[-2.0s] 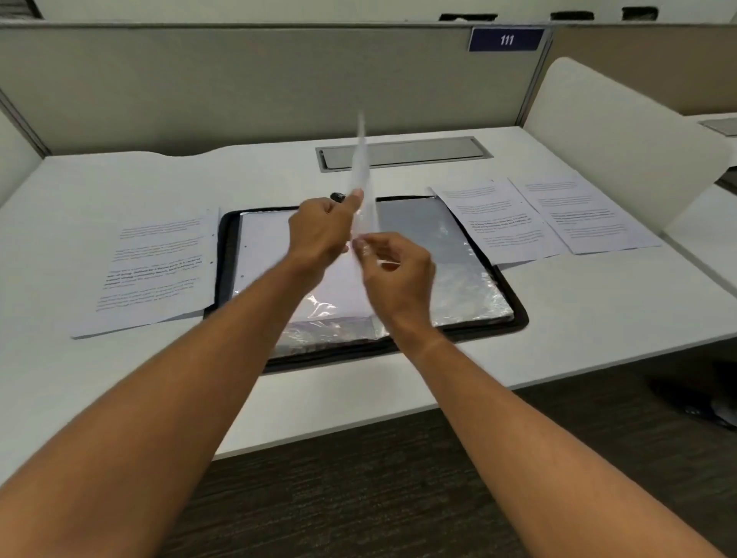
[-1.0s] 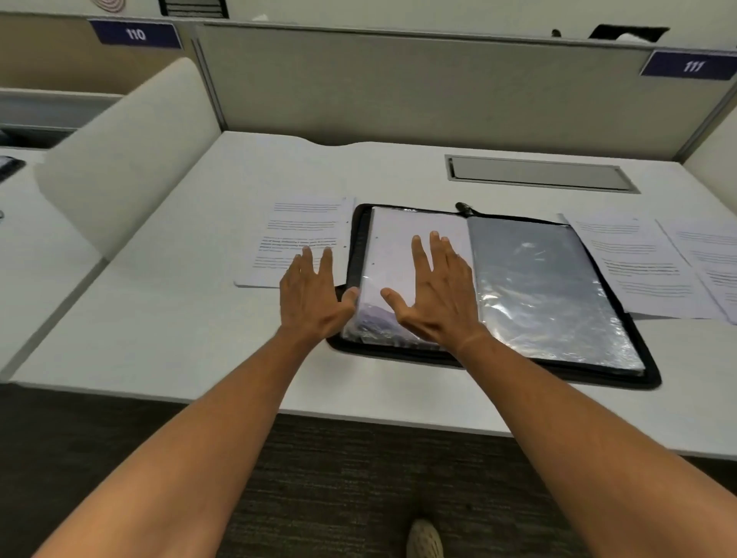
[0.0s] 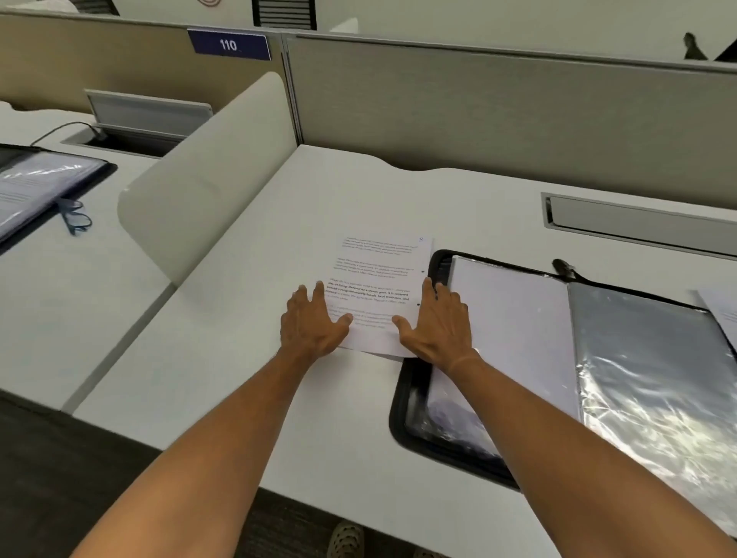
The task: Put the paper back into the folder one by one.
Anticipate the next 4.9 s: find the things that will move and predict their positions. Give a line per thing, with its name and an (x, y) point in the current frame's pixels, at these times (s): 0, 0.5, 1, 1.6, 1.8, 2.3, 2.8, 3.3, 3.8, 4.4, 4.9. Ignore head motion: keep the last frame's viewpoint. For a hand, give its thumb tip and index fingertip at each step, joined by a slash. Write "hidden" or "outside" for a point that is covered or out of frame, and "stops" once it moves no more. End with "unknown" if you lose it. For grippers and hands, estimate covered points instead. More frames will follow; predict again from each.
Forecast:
printed paper sheet: (371, 290) (373, 286) (387, 287) (534, 392) (620, 468) outside outside outside outside outside outside
clear plastic sleeve: (656, 391) (656, 391) (656, 391) (656, 391) (656, 391) (656, 391) (656, 391) (656, 391) (661, 393) (662, 394) (669, 400)
left hand: (350, 312)/(316, 281) (319, 292)/(320, 291) (323, 296)/(326, 302) (430, 388)/(429, 391) (491, 458)/(489, 462) outside outside outside/(685, 538) (671, 509)/(673, 502) (679, 485)/(673, 483) (696, 488)/(684, 488)
right hand: (396, 312)/(429, 277) (424, 301)/(425, 302) (444, 320)/(447, 321) (614, 466)/(624, 467) outside outside outside outside outside outside outside

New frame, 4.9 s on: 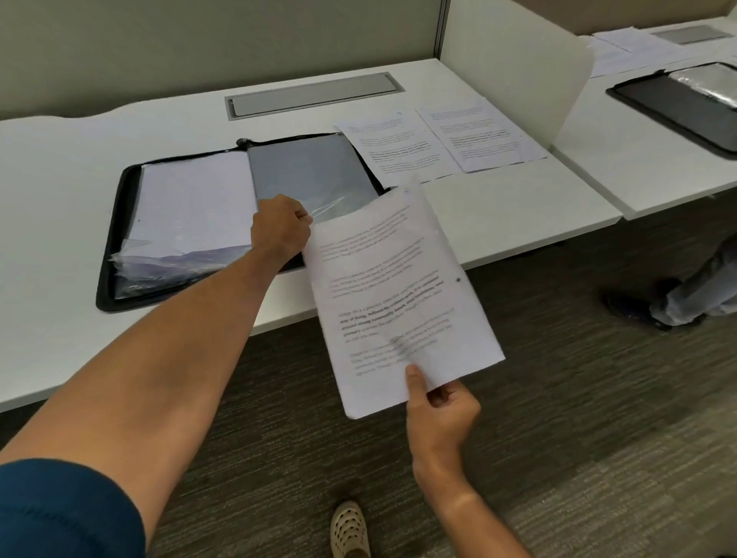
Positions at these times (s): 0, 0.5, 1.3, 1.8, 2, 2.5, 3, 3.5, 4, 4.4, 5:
printed paper sheet: (394, 297) (333, 313) (320, 306) (330, 314) (326, 315) (326, 303) (347, 300) (329, 243) (320, 216) (306, 189) (305, 176)
left hand: (302, 216)/(303, 223) (304, 217)/(304, 226) (298, 215)/(295, 223) (326, 212)/(323, 208) (336, 200)/(337, 202) (342, 196)/(341, 202) (310, 232)/(306, 233) (308, 231)/(303, 235) (303, 231)/(305, 235) (306, 225)/(303, 229) (298, 218)/(301, 223)
right hand: (403, 371)/(417, 356) (340, 371)/(356, 348) (320, 374)/(342, 349) (368, 345)/(380, 321) (364, 350)/(375, 325) (367, 328)/(374, 303) (361, 351)/(376, 338) (339, 285)/(348, 278) (331, 258)/(335, 259) (322, 226)/(326, 228) (313, 209)/(315, 214)

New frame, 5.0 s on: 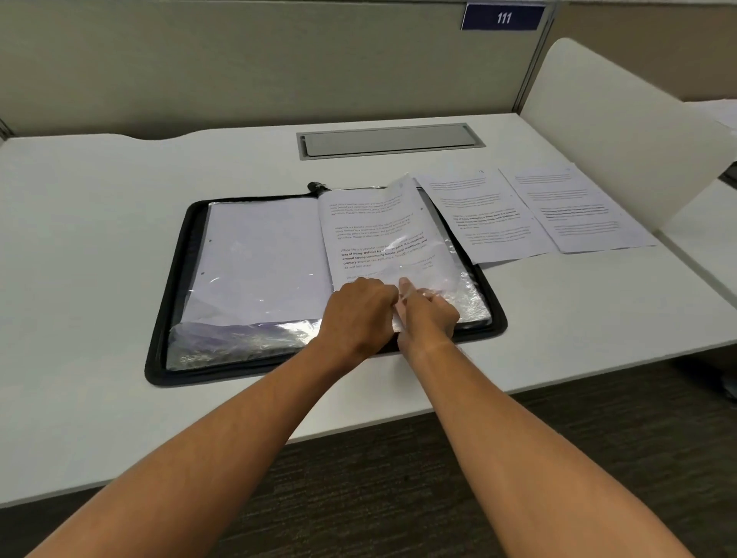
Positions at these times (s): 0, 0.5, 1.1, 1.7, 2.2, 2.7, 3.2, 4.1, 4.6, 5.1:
printed paper sheet: (386, 239) (384, 247) (265, 229) (261, 257) stops
printed paper sheet: (484, 214) (484, 214) (484, 214) (484, 214) (484, 214) (484, 214) (485, 209) (413, 229) (448, 310) (492, 365)
clear plastic sleeve: (391, 249) (388, 257) (265, 241) (256, 275) stops
left hand: (388, 302)/(387, 306) (368, 302)/(360, 289) (228, 250)/(204, 233) (296, 287)/(247, 242) (449, 261)/(411, 217) (497, 229)/(462, 225) (455, 227)/(459, 224) (372, 268)/(372, 265) (377, 326)/(380, 325) (385, 331)/(383, 327)
right hand: (400, 289)/(404, 297) (459, 281)/(458, 283) (258, 295)/(250, 279) (340, 311)/(375, 248) (462, 265)/(502, 221) (493, 244)/(520, 216) (503, 238)/(523, 217) (444, 287)/(466, 296) (460, 372)/(475, 365) (508, 445)/(531, 441)

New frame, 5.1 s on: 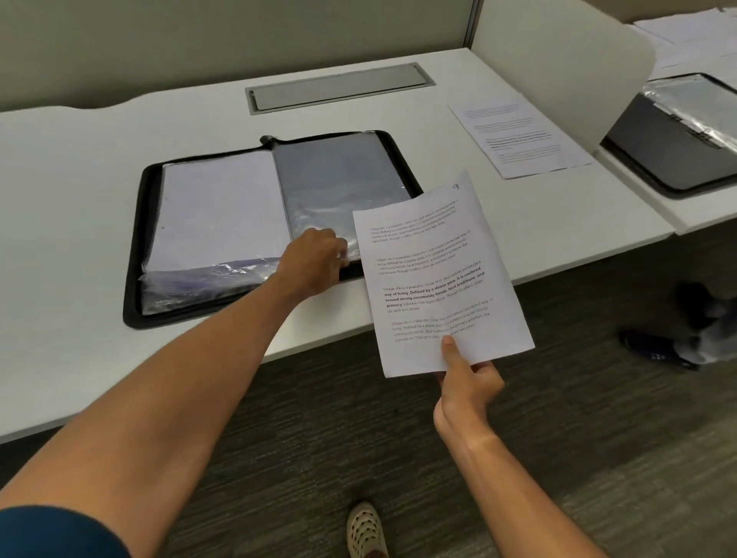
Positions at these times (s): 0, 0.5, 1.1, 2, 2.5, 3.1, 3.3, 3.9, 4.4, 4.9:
printed paper sheet: (435, 278) (437, 296) (378, 328) (364, 330) (376, 310) (376, 287) (365, 253) (349, 205) (331, 181) (340, 190)
left hand: (340, 262)/(339, 259) (334, 240)/(330, 244) (325, 233)/(323, 241) (369, 197)/(360, 201) (384, 210)/(372, 215) (348, 241)/(341, 247) (351, 243)/(344, 247) (351, 241)/(344, 245) (343, 227)/(342, 233) (345, 250)/(333, 240)
right hand: (445, 337)/(464, 331) (467, 369)/(494, 355) (407, 404)/(426, 395) (400, 390)/(400, 380) (400, 358)/(422, 342) (398, 346)/(400, 343) (387, 306)/(393, 304) (372, 255)/(378, 252) (347, 219)/(350, 219) (400, 229)/(410, 239)

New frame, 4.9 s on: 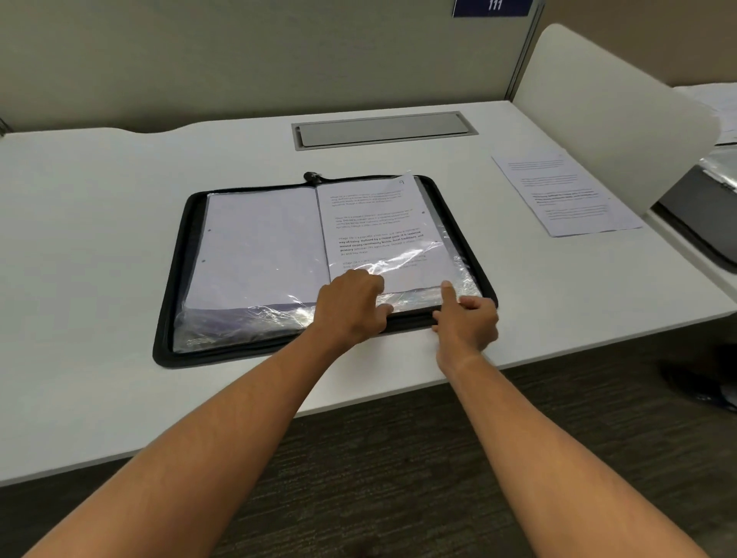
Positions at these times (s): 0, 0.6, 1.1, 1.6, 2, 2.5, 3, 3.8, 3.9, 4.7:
printed paper sheet: (380, 234) (347, 187) (263, 243) stops
printed paper sheet: (563, 193) (563, 193) (563, 193) (563, 193) (563, 193) (563, 193) (563, 193) (542, 192) (529, 191) (428, 253)
clear plastic sleeve: (385, 244) (347, 195) (263, 256) (255, 262) stops
left hand: (389, 302)/(377, 289) (337, 189)/(312, 205) (186, 279)/(167, 262) (285, 251)/(272, 212) (455, 223)/(434, 160) (544, 212)/(520, 166) (558, 202)/(532, 188) (496, 204)/(496, 204) (485, 206)/(482, 207) (371, 290)/(365, 295)
right hand: (448, 285)/(457, 296) (334, 245)/(331, 233) (325, 274)/(340, 227) (384, 251)/(421, 190) (472, 215)/(518, 164) (567, 198)/(606, 166) (607, 207)/(633, 202) (613, 228)/(609, 223) (607, 234)/(610, 230) (486, 315)/(488, 318)

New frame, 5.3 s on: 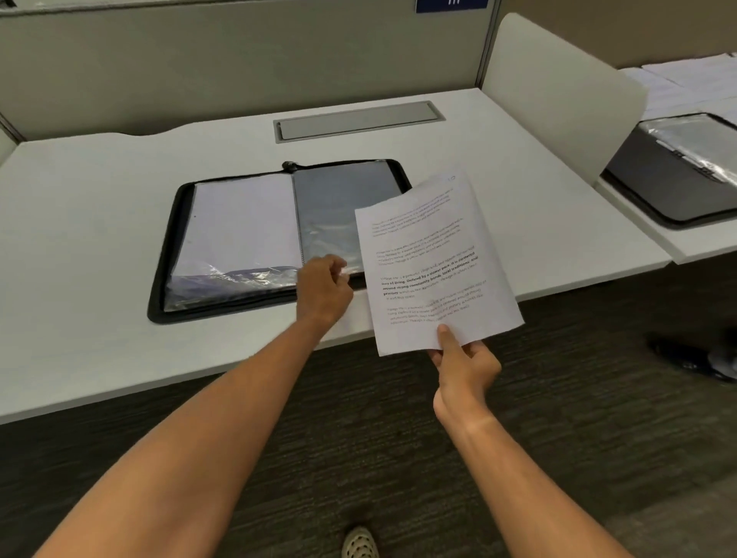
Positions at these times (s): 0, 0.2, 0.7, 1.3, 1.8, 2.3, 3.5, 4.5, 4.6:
printed paper sheet: (433, 265) (448, 283) (450, 297) (441, 327) (382, 332) (375, 335) (379, 315) (362, 267) (360, 256)
clear plastic sleeve: (340, 213) (340, 213) (358, 216) (357, 220) (360, 220) (360, 220) (359, 219) (355, 218) (354, 216)
left hand: (346, 275)/(344, 265) (356, 280)/(352, 260) (341, 269)/(344, 269) (339, 245)/(339, 247) (337, 246)/(337, 252) (342, 251)/(339, 254) (359, 255)/(354, 250) (344, 264)/(342, 269) (342, 264)/(342, 269)
right hand: (441, 329)/(453, 319) (455, 349)/(467, 339) (458, 363)/(471, 355) (458, 401)/(473, 390) (399, 402)/(414, 387) (383, 394)/(402, 383) (405, 347)/(422, 336) (382, 316)/(384, 316) (378, 302)/(379, 302)

